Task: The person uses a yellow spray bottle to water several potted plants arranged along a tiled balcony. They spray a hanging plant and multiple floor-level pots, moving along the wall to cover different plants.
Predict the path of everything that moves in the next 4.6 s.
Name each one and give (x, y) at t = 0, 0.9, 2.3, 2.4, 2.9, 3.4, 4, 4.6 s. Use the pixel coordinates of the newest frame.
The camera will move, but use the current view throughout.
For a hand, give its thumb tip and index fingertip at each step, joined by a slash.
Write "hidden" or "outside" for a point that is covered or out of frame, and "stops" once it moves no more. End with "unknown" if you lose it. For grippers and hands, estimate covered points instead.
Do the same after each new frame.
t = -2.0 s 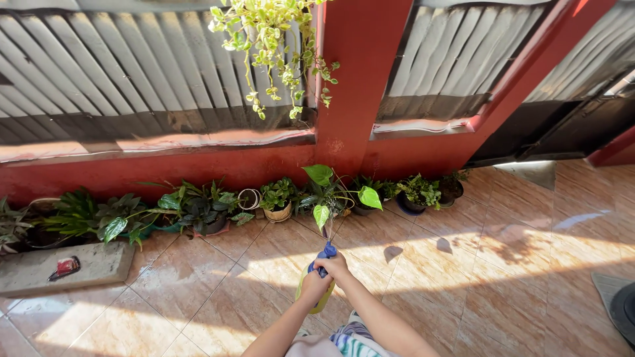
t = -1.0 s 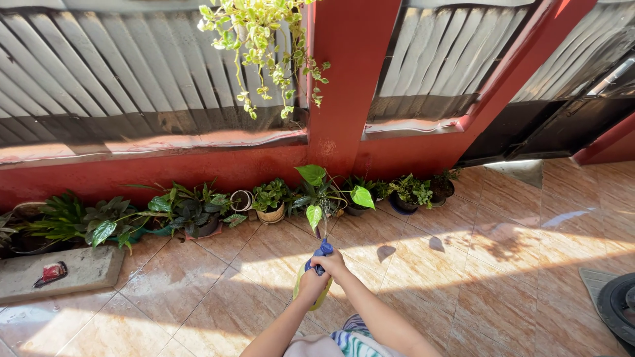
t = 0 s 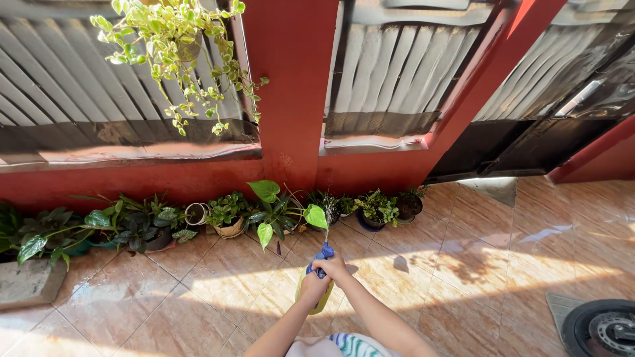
yellow spray bottle with blue pump top: (316, 279) (327, 286) (316, 279) (316, 279) (334, 262) (363, 251) (376, 258) (381, 258)
left hand: (330, 276)/(327, 287) (339, 281)/(338, 292) (327, 278)/(325, 287) (328, 278)/(325, 288) (350, 263)/(345, 272) (373, 250)/(371, 258) (385, 256)/(385, 264) (389, 256)/(389, 263)
right hand: (313, 266)/(320, 263) (324, 273)/(330, 270) (313, 266)/(318, 262) (313, 265)/(319, 261) (331, 252)/(337, 246) (361, 238)/(365, 235) (375, 244)/(378, 243) (380, 243)/(382, 242)

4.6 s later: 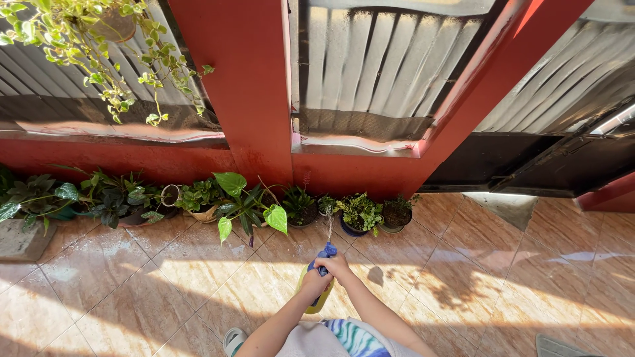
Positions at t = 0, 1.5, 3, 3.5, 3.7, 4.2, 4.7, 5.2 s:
yellow spray bottle with blue pump top: (317, 279) (336, 274) (322, 255) (364, 253) (386, 254) (403, 256) stops
left hand: (330, 276)/(329, 284) (348, 274)/(345, 282) (338, 258)/(331, 265) (377, 258)/(372, 265) (399, 259)/(395, 265) (416, 259)/(412, 266) stops
right hand: (316, 264)/(320, 262) (337, 259)/(343, 258) (326, 241)/(332, 241) (369, 240)/(375, 240) (392, 240)/(397, 240) (407, 243)/(412, 243) (411, 244)/(415, 244) (413, 243)/(416, 243)

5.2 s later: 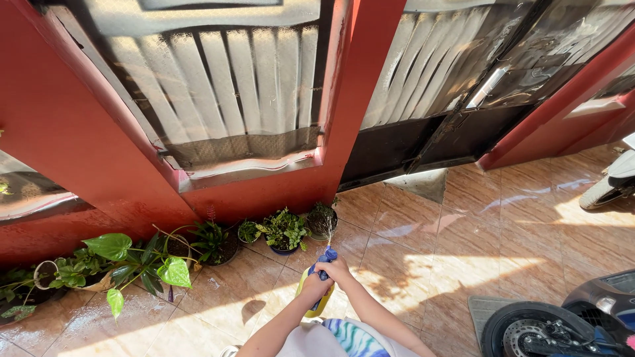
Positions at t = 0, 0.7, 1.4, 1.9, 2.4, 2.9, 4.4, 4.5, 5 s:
yellow spray bottle with blue pump top: (316, 282) (316, 279) (310, 273) (312, 272) (311, 281) (301, 295) (244, 341) (239, 342) (248, 346)
left hand: (332, 280)/(330, 285) (330, 280)/(328, 284) (327, 279)/(321, 284) (328, 274)/(325, 276) (328, 290)/(323, 291) (319, 304)/(316, 304) (265, 345)/(263, 347) (261, 345)/(260, 347) (271, 349)/(270, 352)
right hand: (317, 268)/(321, 267) (316, 264)/(321, 262) (330, 241)/(329, 242) (315, 255)/(322, 236) (312, 265)/(323, 262) (306, 281)/(315, 277) (244, 326)/(253, 320) (240, 327)/(247, 321) (248, 333)/(254, 326)

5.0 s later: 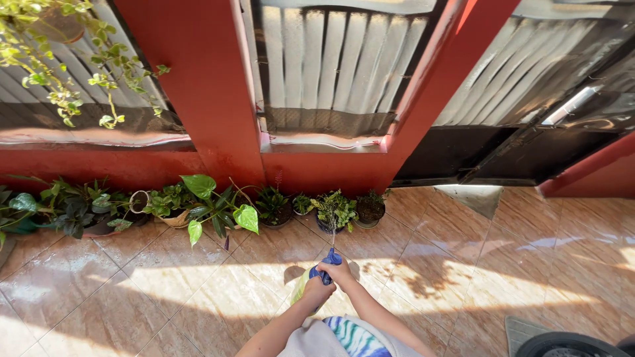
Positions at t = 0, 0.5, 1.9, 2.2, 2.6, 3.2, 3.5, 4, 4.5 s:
yellow spray bottle with blue pump top: (315, 280) (347, 281) (326, 287) (310, 284) (297, 275) (283, 276) (286, 275) (315, 269) (345, 261)
left hand: (332, 288)/(330, 291) (366, 293)/(362, 296) (347, 295)/(344, 299) (331, 295)/(327, 298) (316, 290)/(314, 293) (302, 290)/(299, 294) (305, 289)/(303, 292) (334, 283)/(330, 284) (363, 275)/(359, 276)
right hand: (318, 267)/(323, 263) (353, 271)/(361, 269) (331, 276)/(337, 272) (316, 274)/(324, 271) (304, 266)/(310, 263) (289, 267)/(295, 264) (292, 266)/(300, 264) (322, 259)/(327, 256) (351, 252)/(356, 247)

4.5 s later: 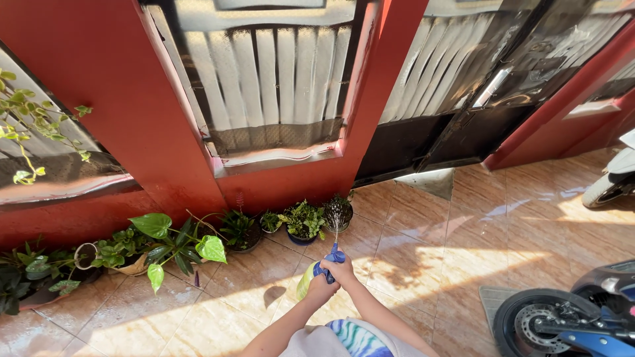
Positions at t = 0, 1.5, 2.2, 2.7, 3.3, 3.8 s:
yellow spray bottle with blue pump top: (317, 274) (317, 273) (238, 310) (231, 305) (233, 304) (235, 308)
left hand: (338, 284)/(335, 286) (337, 280)/(334, 282) (264, 300)/(254, 307) (253, 299)/(248, 307) (247, 289)/(251, 294) (254, 308)/(253, 312)
right hand: (322, 263)/(326, 258) (320, 263)/(328, 257) (253, 287)/(245, 269) (238, 266)/(245, 264) (220, 285)/(218, 266) (229, 301)/(237, 286)

